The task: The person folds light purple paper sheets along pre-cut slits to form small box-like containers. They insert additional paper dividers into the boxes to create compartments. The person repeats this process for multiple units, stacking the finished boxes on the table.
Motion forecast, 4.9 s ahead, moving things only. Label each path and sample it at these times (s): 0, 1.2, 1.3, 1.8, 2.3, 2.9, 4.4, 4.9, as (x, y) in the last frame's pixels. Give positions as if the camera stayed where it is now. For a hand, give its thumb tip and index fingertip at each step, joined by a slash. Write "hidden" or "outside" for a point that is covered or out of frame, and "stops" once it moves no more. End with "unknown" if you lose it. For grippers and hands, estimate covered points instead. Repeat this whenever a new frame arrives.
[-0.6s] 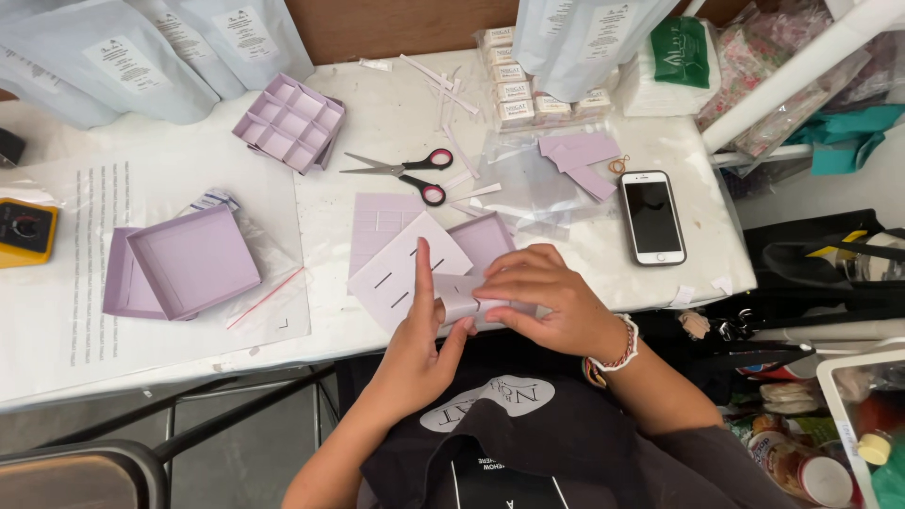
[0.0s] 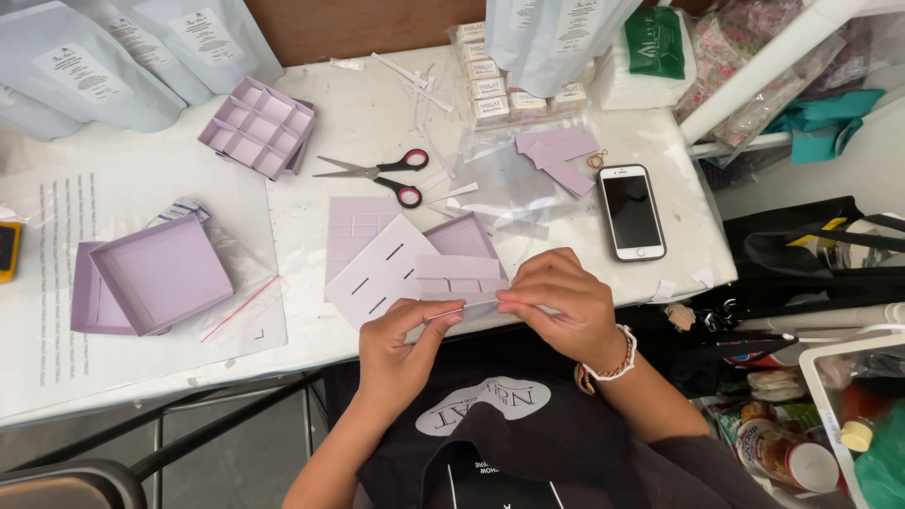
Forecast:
folded light purple slotted paper insert: (461, 284) (471, 381) (467, 376) (468, 336) (474, 286) (491, 282) (470, 265) (457, 255)
left hand: (459, 316)/(463, 308) (442, 334)/(461, 317) (442, 329)/(459, 320) (441, 295)/(457, 285) (455, 309)/(401, 239) (476, 333)/(479, 299) (466, 301)/(470, 263) (450, 291)/(458, 274)
right hand: (500, 304)/(499, 302) (486, 310)/(463, 322) (490, 303)/(460, 308) (507, 324)/(479, 271) (491, 265)/(483, 230) (516, 270)/(512, 250) (488, 247)/(485, 234) (478, 248)/(463, 227)

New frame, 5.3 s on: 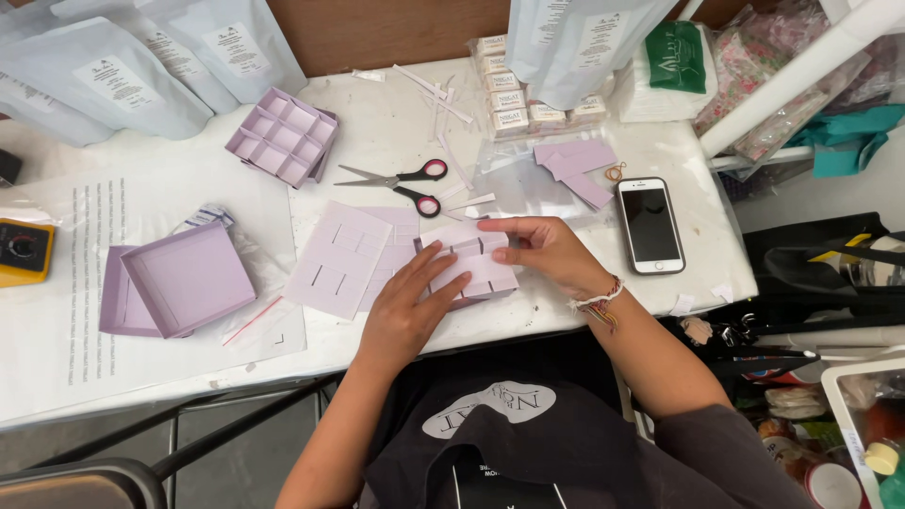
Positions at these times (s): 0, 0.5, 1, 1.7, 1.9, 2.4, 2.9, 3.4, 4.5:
shallow purple paper box: (462, 269) (462, 269) (462, 269) (464, 277) (468, 278) (474, 285) (475, 284) (469, 282) (475, 271)
left hand: (456, 293)/(467, 277) (460, 295)/(462, 285) (455, 295)/(451, 287) (441, 299)/(450, 289) (439, 297)/(451, 286) (452, 296)/(451, 288) (458, 297)/(458, 274) (457, 288)/(453, 272) (446, 295)/(464, 266)
right hand: (495, 259)/(486, 228) (487, 255)/(471, 235) (495, 252)/(483, 227) (483, 261)/(472, 245) (482, 261)/(474, 252) (486, 262)/(477, 251) (495, 259)/(487, 247) (494, 294)/(495, 274) (495, 281)/(477, 263)

